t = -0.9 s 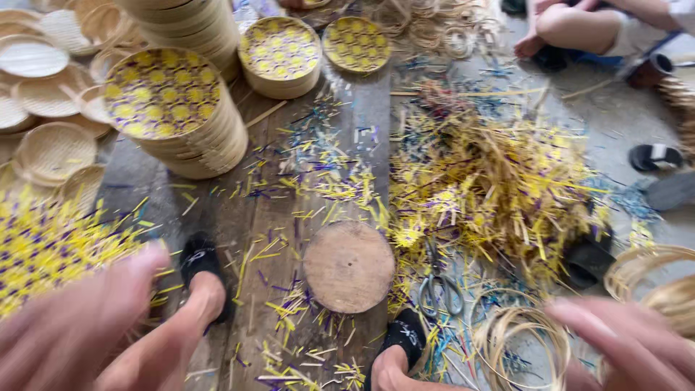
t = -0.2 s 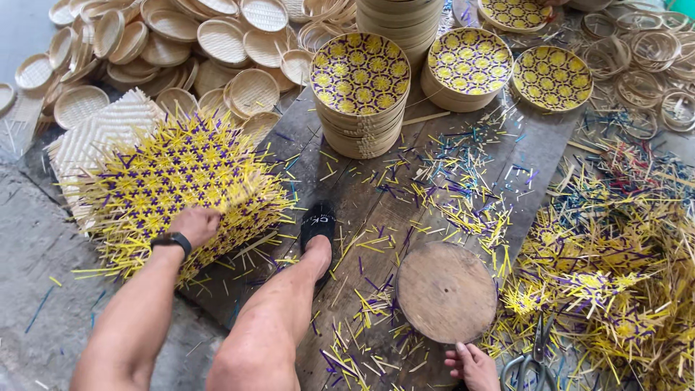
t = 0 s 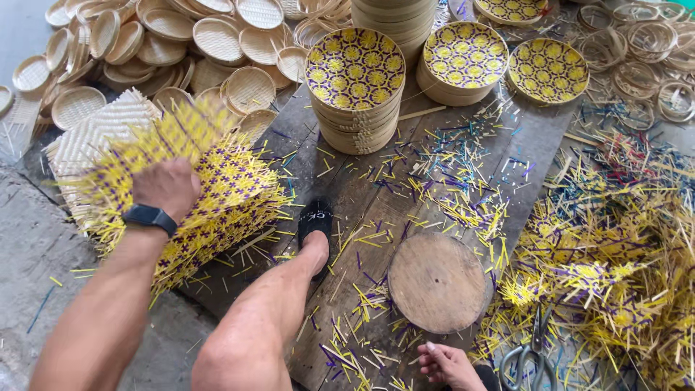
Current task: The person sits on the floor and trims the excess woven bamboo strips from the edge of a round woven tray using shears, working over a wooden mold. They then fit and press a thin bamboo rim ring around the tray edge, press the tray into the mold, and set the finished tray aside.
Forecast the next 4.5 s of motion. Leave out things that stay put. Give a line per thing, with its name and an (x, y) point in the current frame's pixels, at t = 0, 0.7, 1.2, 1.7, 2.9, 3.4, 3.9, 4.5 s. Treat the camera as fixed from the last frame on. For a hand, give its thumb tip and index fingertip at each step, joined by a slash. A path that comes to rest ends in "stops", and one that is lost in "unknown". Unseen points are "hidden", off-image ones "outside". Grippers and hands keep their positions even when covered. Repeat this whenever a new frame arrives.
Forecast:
yellow and purple woven bamboo mat: (168, 185) (438, 299) (421, 295) (397, 290) (452, 302) stops
thin bamboo rim ring: hidden hidden hidden hidden outside (510, 310) (475, 314) (468, 260)
left hand: (194, 172)/(187, 178) (420, 375)/(430, 352) (373, 276)/(364, 265) (357, 271)/(334, 239) (521, 315)/(533, 330) (449, 210)/(436, 240) (452, 227)/(435, 247) (391, 221)/(391, 244)
right hand: (431, 342)/(420, 349) (482, 330)/(476, 323) (460, 331)/(463, 327) (490, 362)/(506, 364) outside (638, 318)/(607, 337) (585, 313)/(569, 338) (555, 321)/(525, 329)

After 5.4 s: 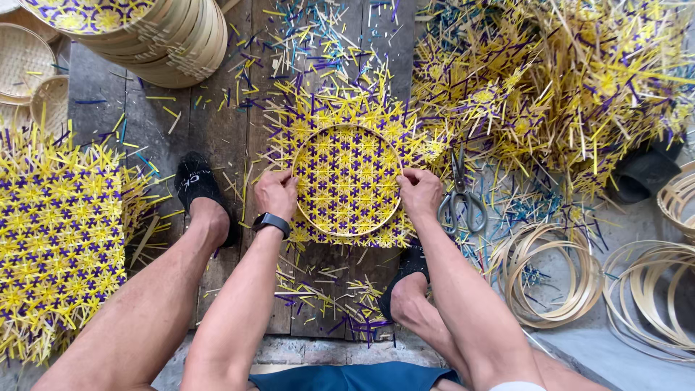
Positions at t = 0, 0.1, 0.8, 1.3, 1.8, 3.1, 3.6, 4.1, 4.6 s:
yellow and purple woven bamboo mat: (347, 177) (347, 177) (347, 177) (347, 177) (347, 177) (353, 164) (344, 183) (346, 184) (383, 136)
thin bamboo rim ring: (347, 180) (347, 183) (342, 180) (346, 181) (345, 184) (354, 193) (344, 199) (346, 198) (370, 145)
left hand: (294, 175)/(287, 168) (294, 181)/(288, 172) (292, 184)/(285, 174) (299, 184)/(291, 175) (296, 190)/(290, 183) (345, 139)/(344, 138) (342, 135)/(334, 148) (312, 140)/(307, 166) (351, 167)/(331, 148)
right hand: (400, 175)/(406, 170) (399, 178)/(404, 172) (394, 168)/(399, 168) (395, 168)/(400, 168) (395, 172)/(401, 170) (334, 213)/(336, 184) (366, 140)/(368, 151) (375, 136)/(376, 157) (510, 179)/(521, 182)

